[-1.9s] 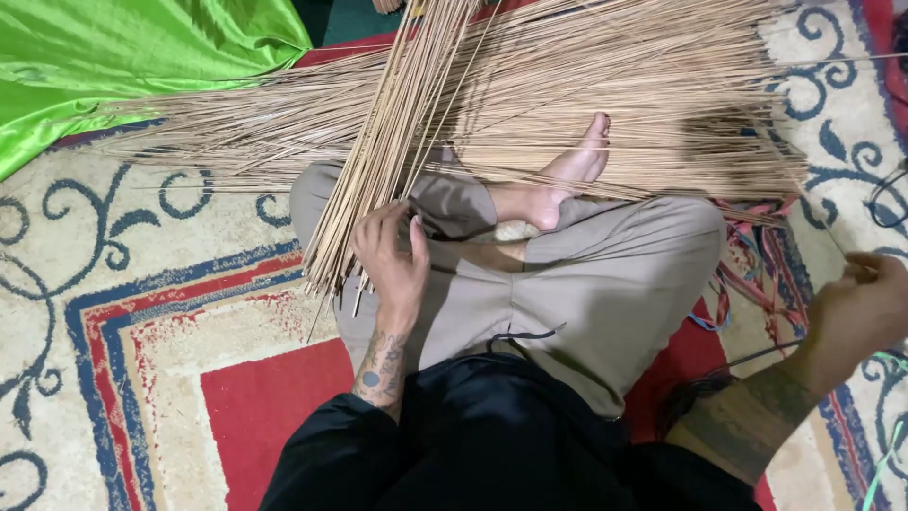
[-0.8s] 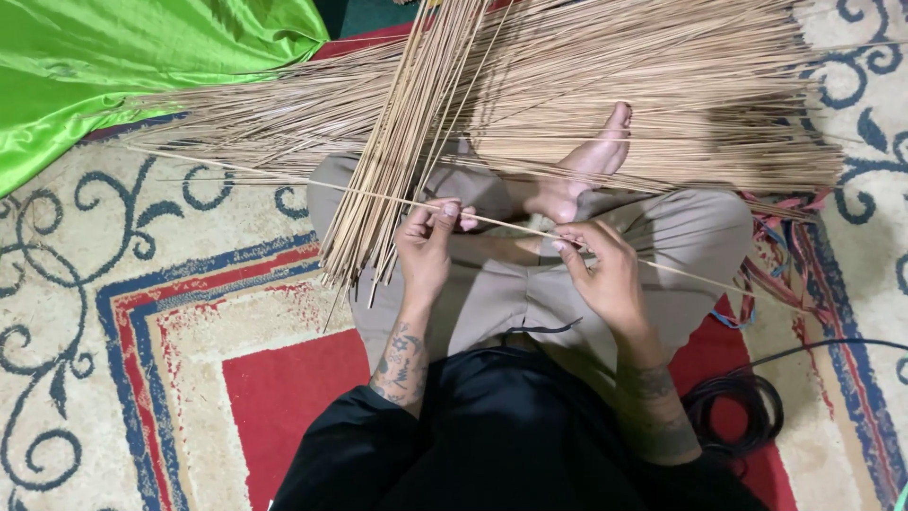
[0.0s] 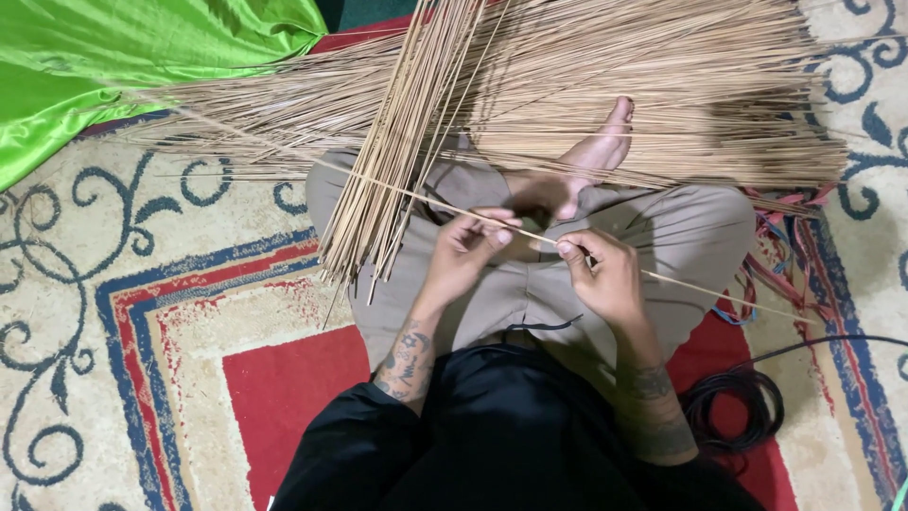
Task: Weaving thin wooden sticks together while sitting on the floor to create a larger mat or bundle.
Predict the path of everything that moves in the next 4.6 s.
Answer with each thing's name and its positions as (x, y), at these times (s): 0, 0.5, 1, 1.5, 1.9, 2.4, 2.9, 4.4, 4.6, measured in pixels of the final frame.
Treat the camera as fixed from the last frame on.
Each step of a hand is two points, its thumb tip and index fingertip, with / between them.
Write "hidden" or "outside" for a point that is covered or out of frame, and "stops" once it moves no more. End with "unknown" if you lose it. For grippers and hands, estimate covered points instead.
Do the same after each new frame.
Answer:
thin wooden stick: (447, 207) (434, 192) (387, 174) (382, 169) (358, 179) (339, 166) (324, 158) (244, 131) (241, 131)
left hand: (509, 237)/(506, 212) (448, 199)/(457, 190) (507, 216)/(513, 205) (460, 207)/(460, 171) (505, 218)/(516, 213) (498, 220)/(508, 213) (460, 202)/(465, 192) (506, 216)/(512, 210) (503, 215)/(507, 206)
right hand: (563, 241)/(559, 250) (575, 244)/(572, 241) (563, 241)/(563, 233) (581, 233)/(578, 232) (563, 236)/(562, 230) (560, 240)/(559, 238) (563, 239)/(561, 237) (554, 240)/(553, 229) (552, 239)/(551, 232)

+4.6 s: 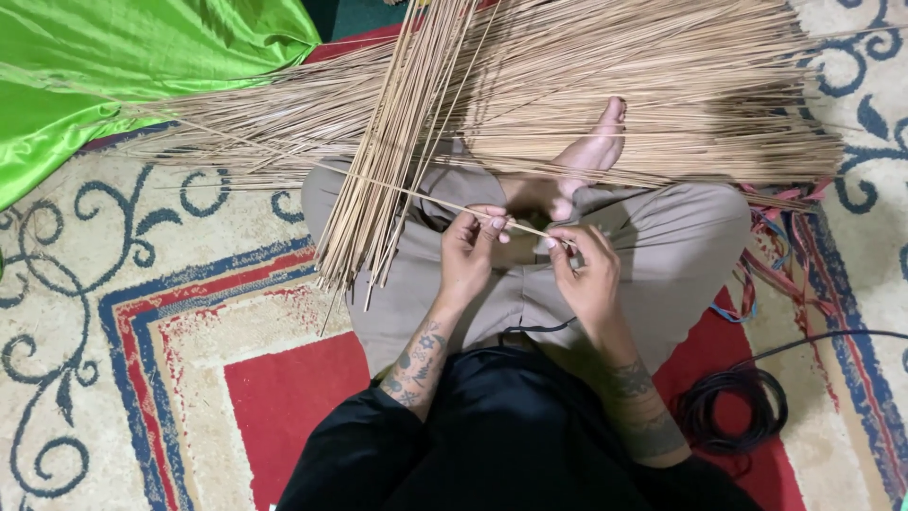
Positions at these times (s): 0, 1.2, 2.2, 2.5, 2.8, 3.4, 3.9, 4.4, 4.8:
bundle of thin wooden sticks: (409, 105) (409, 105) (422, 72) (415, 70) (419, 72) (444, 64) (426, 81) (415, 67) (420, 67)
thin wooden stick: (241, 143) outside hidden hidden hidden hidden hidden hidden hidden
left hand: (500, 218)/(504, 209) (580, 219)/(593, 212) (384, 164)/(372, 146) (421, 178)/(353, 133) (395, 182)/(382, 165) (432, 227)/(390, 185) (317, 276)/(343, 223) (328, 224)/(362, 208) (396, 216)/(393, 190)
right hand: (549, 240)/(548, 234) (619, 198)/(608, 181) (555, 157)/(551, 144) (518, 165)/(513, 152) (442, 143)/(443, 145) (436, 87)/(437, 100) (426, 25)/(418, 36) (400, 83)/(405, 96) (408, 80)/(416, 89)

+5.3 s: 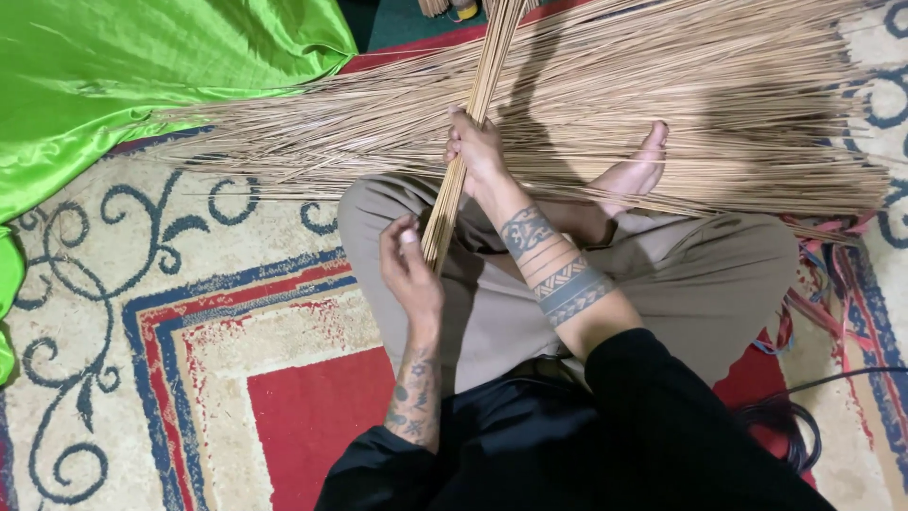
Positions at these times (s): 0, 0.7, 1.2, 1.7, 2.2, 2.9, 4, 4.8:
bundle of thin wooden sticks: (480, 102) (435, 93) (438, 107) (445, 99) stops
thin wooden stick: hidden hidden hidden hidden (707, 197) (715, 174) (514, 205) (447, 200)
left hand: (408, 230)/(410, 215) (408, 248)/(392, 223) (418, 242)/(386, 221) (435, 247)/(384, 216) (491, 219)/(459, 198) (522, 231)/(500, 207) (455, 184)/(463, 180) (480, 201)/(480, 192)
right hand: (455, 110)/(457, 123) (544, 181)/(545, 168) (551, 198)/(544, 189) (581, 180)/(564, 179) (653, 176)/(637, 172) (732, 190)/(719, 177) (633, 242)/(627, 244) (616, 229)/(612, 232)

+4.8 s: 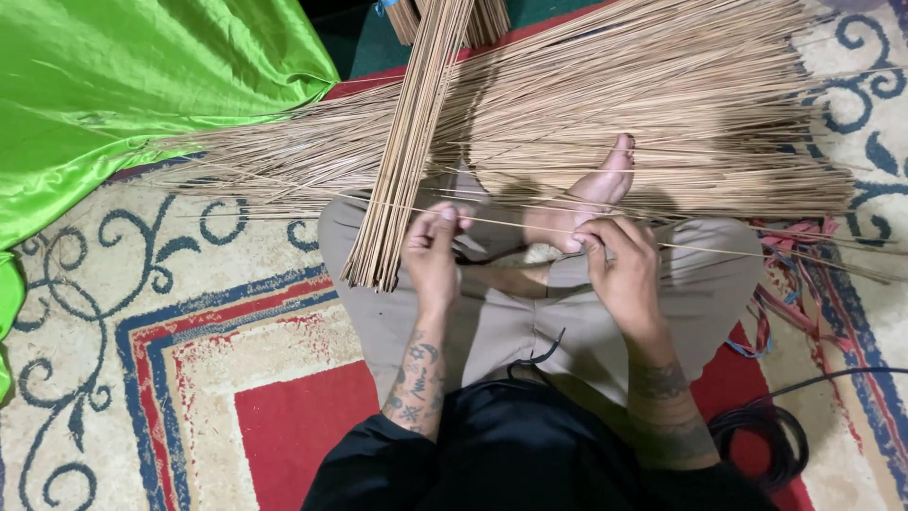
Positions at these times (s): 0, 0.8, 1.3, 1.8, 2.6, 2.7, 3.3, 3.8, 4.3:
thin wooden stick: (418, 210) (342, 237) (293, 193) (443, 67) (589, 8) (591, 2) hidden hidden hidden
left hand: (451, 210)/(451, 202) (499, 222)/(500, 216) (494, 227)/(498, 212) (496, 229)/(488, 199) (525, 252)/(536, 265) (516, 248)/(525, 257) (362, 217)/(364, 221) (402, 210)/(397, 199) (509, 221)/(498, 201)
right hand: (580, 233)/(577, 236) (570, 226)/(562, 224) (557, 239)/(550, 241) (591, 240)/(587, 232) (544, 207)/(545, 201) (534, 196)/(537, 196) (549, 194)/(544, 181) (567, 192)/(566, 188) (588, 178)/(579, 175)

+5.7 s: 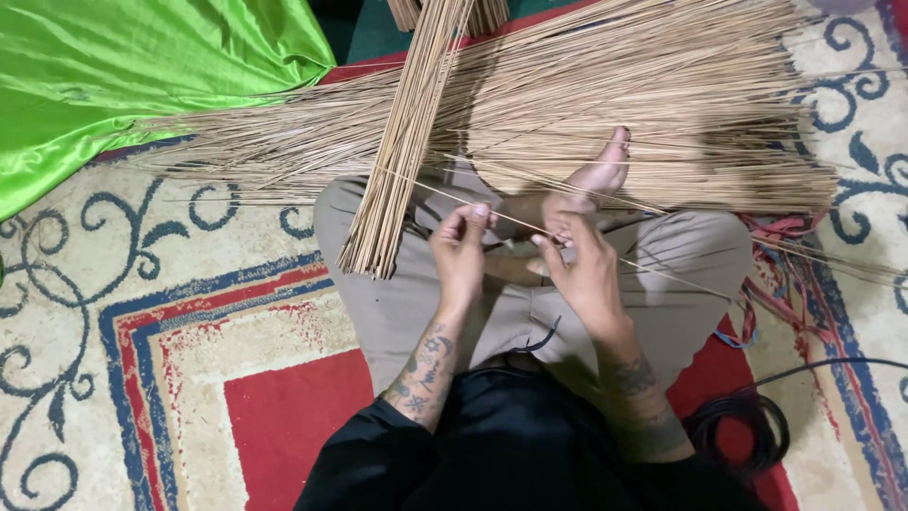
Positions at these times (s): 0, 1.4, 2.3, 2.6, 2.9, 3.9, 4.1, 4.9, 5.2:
thin wooden stick: (418, 185) (343, 169) (732, 27) (533, 11) (503, 19) hidden hidden hidden hidden
thin wooden stick: hidden hidden hidden hidden hidden hidden hidden (505, 207) (489, 217)
left hand: (484, 205)/(490, 208) (489, 227)/(487, 205) (479, 222)/(479, 207) (513, 239)/(513, 231) (490, 230)/(493, 229) (363, 212)/(352, 205) (390, 211)/(380, 202) (441, 201)/(453, 197) (466, 210)/(472, 202)
right hand: (542, 242)/(553, 220) (563, 237)/(563, 239) (695, 241)/(693, 230) (528, 216)/(530, 206) (495, 196)/(493, 192) (555, 196)/(552, 189) (578, 188)/(573, 182) (531, 209)/(520, 205) (511, 221)/(506, 214)

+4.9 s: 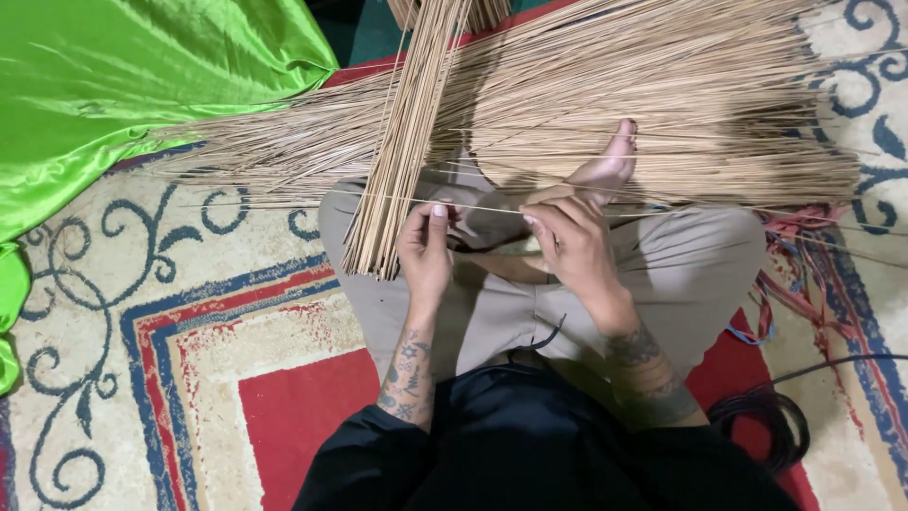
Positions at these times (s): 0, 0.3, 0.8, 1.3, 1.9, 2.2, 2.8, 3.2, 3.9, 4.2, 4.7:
thin wooden stick: (504, 212) (488, 222) (462, 208) (289, 184) (321, 168) (355, 202) (353, 198) (368, 173) (321, 70) (445, 6) (607, 159)
left hand: (440, 208)/(452, 203) (465, 216)/(470, 208) (410, 217)/(383, 175) (392, 200)/(395, 182) (491, 225)/(503, 214) (406, 206)/(408, 182) (498, 230)/(506, 221) (513, 236)/(507, 222) (458, 222)/(469, 213) (464, 225)/(465, 210) (509, 243)/(512, 227)
right hand: (530, 212)/(518, 209) (510, 226)/(504, 219) (537, 243)/(531, 242) (541, 253)/(542, 249) (528, 252)/(532, 241) (572, 236)/(572, 236) (554, 239)/(556, 239) (551, 242)/(554, 240) (563, 239)/(566, 235) (615, 226)/(611, 217) (603, 203)/(600, 190)

